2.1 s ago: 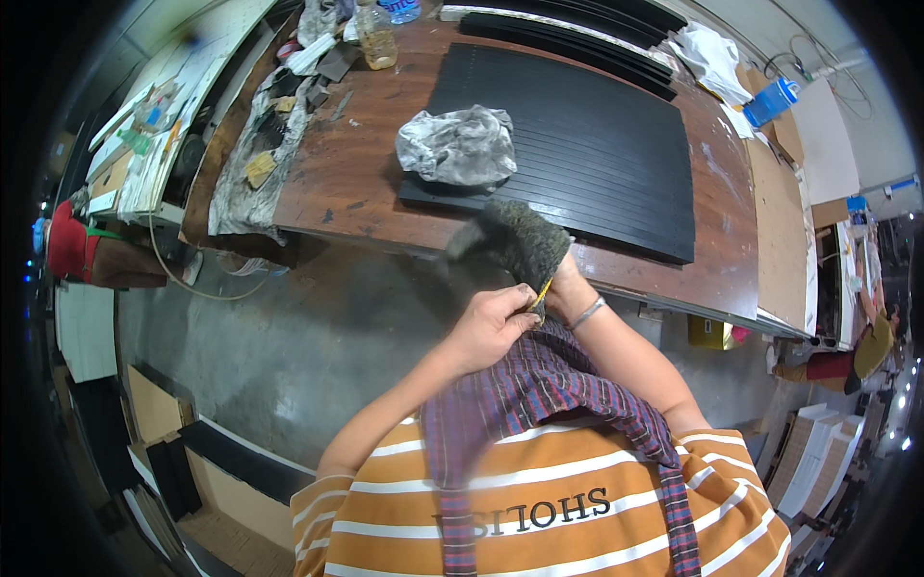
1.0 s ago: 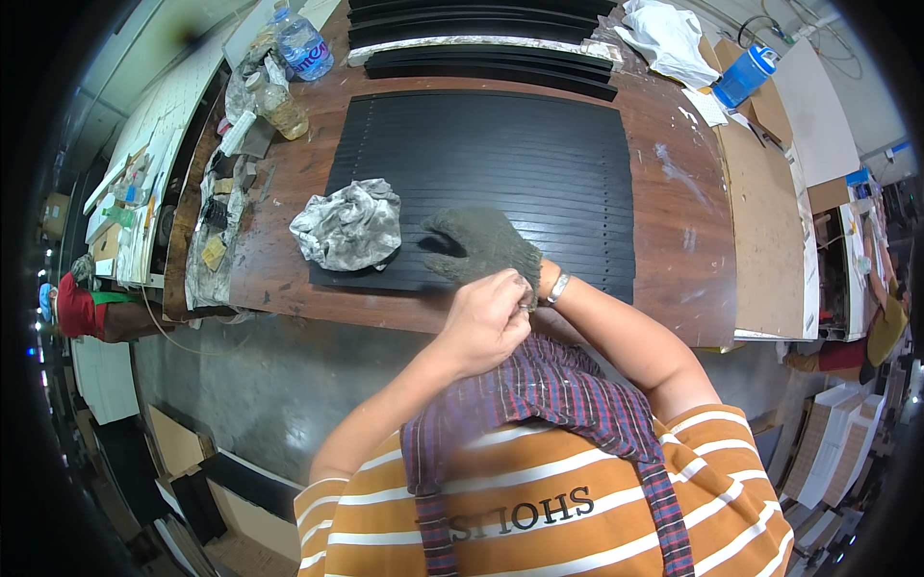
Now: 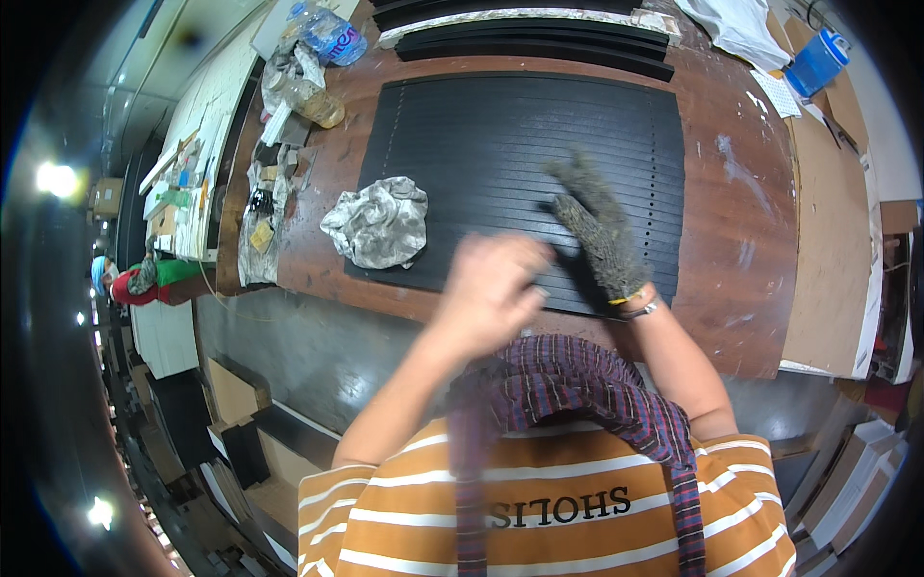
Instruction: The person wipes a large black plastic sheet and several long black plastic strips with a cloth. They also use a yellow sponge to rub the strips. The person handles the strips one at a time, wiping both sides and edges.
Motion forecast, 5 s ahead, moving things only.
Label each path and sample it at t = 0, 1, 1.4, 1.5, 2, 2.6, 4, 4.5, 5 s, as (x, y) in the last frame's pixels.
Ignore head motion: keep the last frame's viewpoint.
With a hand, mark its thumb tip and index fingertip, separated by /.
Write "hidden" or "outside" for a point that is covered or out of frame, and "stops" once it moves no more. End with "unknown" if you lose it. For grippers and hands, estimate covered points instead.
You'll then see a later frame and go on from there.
stained white cloth: (377, 224) (512, 142) (465, 157) (580, 260) (345, 225) (376, 228) (274, 185) (291, 189) (433, 215)
long black plastic strip: hidden hidden hidden hidden (496, 295) (512, 300) (498, 242) (491, 235) (493, 253)
left hand: (521, 291)/(522, 263) (518, 186)/(517, 151) (460, 194)/(470, 172) (541, 282)/(569, 260) (307, 228)/(319, 205) (335, 230)/(354, 211) (295, 186)/(280, 162) (297, 176)/(299, 168) (420, 208)/(418, 187)
right hand: (560, 221)/(560, 176) (677, 214)/(684, 192) (682, 210)/(690, 192) (683, 208)/(693, 190) (581, 308)/(582, 278) (576, 328)/(568, 312) (601, 356)/(621, 326) (590, 362)/(614, 334) (564, 356)/(591, 327)

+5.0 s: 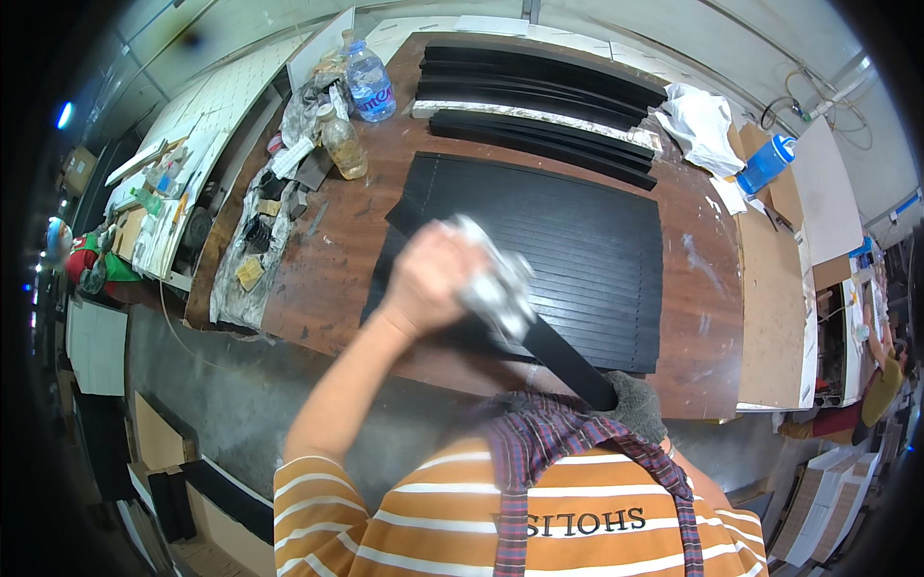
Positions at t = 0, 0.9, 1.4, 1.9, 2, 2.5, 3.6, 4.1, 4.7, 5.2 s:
stained white cloth: (494, 281) (549, 264) (645, 263) (584, 274) (617, 301) (574, 325) (481, 276) (485, 288) (482, 294) (593, 238)
long black plastic strip: (523, 323) (656, 240) (660, 275) (657, 277) (671, 262) (650, 269) (564, 133) (540, 138) (544, 137) hidden
long black plastic strip: hidden hidden hidden hidden hidden hidden (541, 173) (541, 173) (539, 169) (532, 227)
left hand: (468, 275)/(472, 255) (508, 288)/(510, 257) (595, 315)/(589, 250) (565, 289)/(558, 266) (591, 320)/(586, 297) (565, 344)/(559, 319) (483, 295)/(464, 277) (486, 304)/(465, 286) (483, 313)/(462, 293) (566, 276)/(581, 240)
right hand: (579, 410)/(597, 386) (713, 191)/(699, 201) (747, 222)/(716, 211) (733, 224)/(693, 210) (726, 225)/(679, 208) (709, 225)/(664, 211) (612, 193)/(619, 185) (558, 169)/(562, 155) (568, 174)/(576, 180) (584, 274)/(591, 246)

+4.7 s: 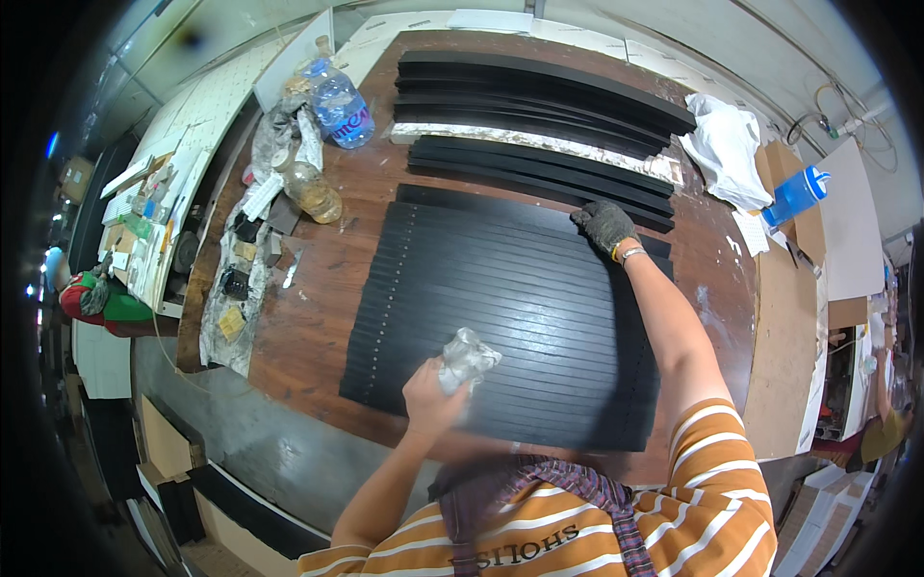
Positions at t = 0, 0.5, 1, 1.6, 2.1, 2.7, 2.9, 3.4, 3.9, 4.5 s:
stained white cloth: (466, 361) (590, 326) (441, 314) (457, 339) (348, 311) (548, 430) (495, 453) (601, 384) (524, 414) (576, 426)
long black plastic strip: (537, 211) (518, 314) (548, 401) (532, 418) (494, 403) (628, 506) (643, 489) (654, 441) (660, 408) (672, 450)
left hand: (467, 382)/(445, 360) (555, 364)/(574, 332) (446, 355)/(438, 322) (454, 361)/(455, 328) (339, 309)/(347, 293) (554, 447)/(568, 420) (480, 461)/(494, 442) (582, 435)/(589, 394) (488, 429)/(491, 417) (584, 449)/(578, 422)
right hand: (572, 213)/(582, 217) (576, 358)/(589, 325) (596, 464)/(610, 440) (565, 493)/(586, 473) (566, 500)/(592, 478) (686, 416)/(659, 351) (771, 389)/(733, 377) (749, 357)/(714, 343) (724, 347)/(719, 335) (736, 384)/(733, 309)

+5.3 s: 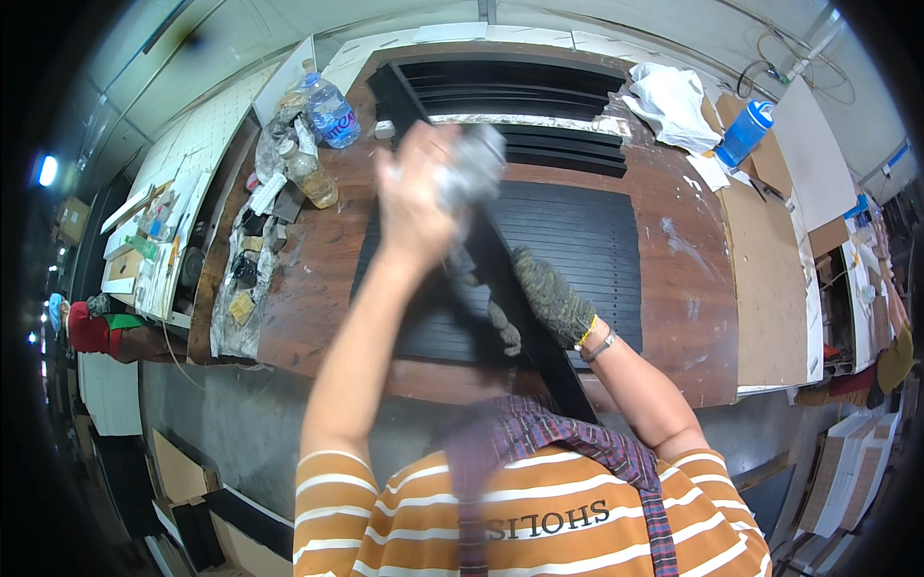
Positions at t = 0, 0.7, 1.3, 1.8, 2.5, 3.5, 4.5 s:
stained white cloth: (468, 173) (345, 216) (391, 300) (395, 307) (318, 328) (345, 313) (310, 210)
long black plastic strip: (494, 260) (464, 245) (527, 297) (531, 300) (533, 301) (533, 278) (533, 268)
left hand: (452, 190)/(453, 141) (371, 229)/(358, 211) (353, 304)/(322, 276) (351, 286)/(345, 280) (234, 321)/(232, 291) (268, 252)/(273, 236) (295, 156)/(281, 141)
right hand: (503, 269)/(481, 280) (505, 270)/(490, 299) (552, 298)/(536, 324) (550, 302)/(536, 326) (550, 297)/(533, 329) (562, 291)/(539, 325) (567, 296)/(542, 328)

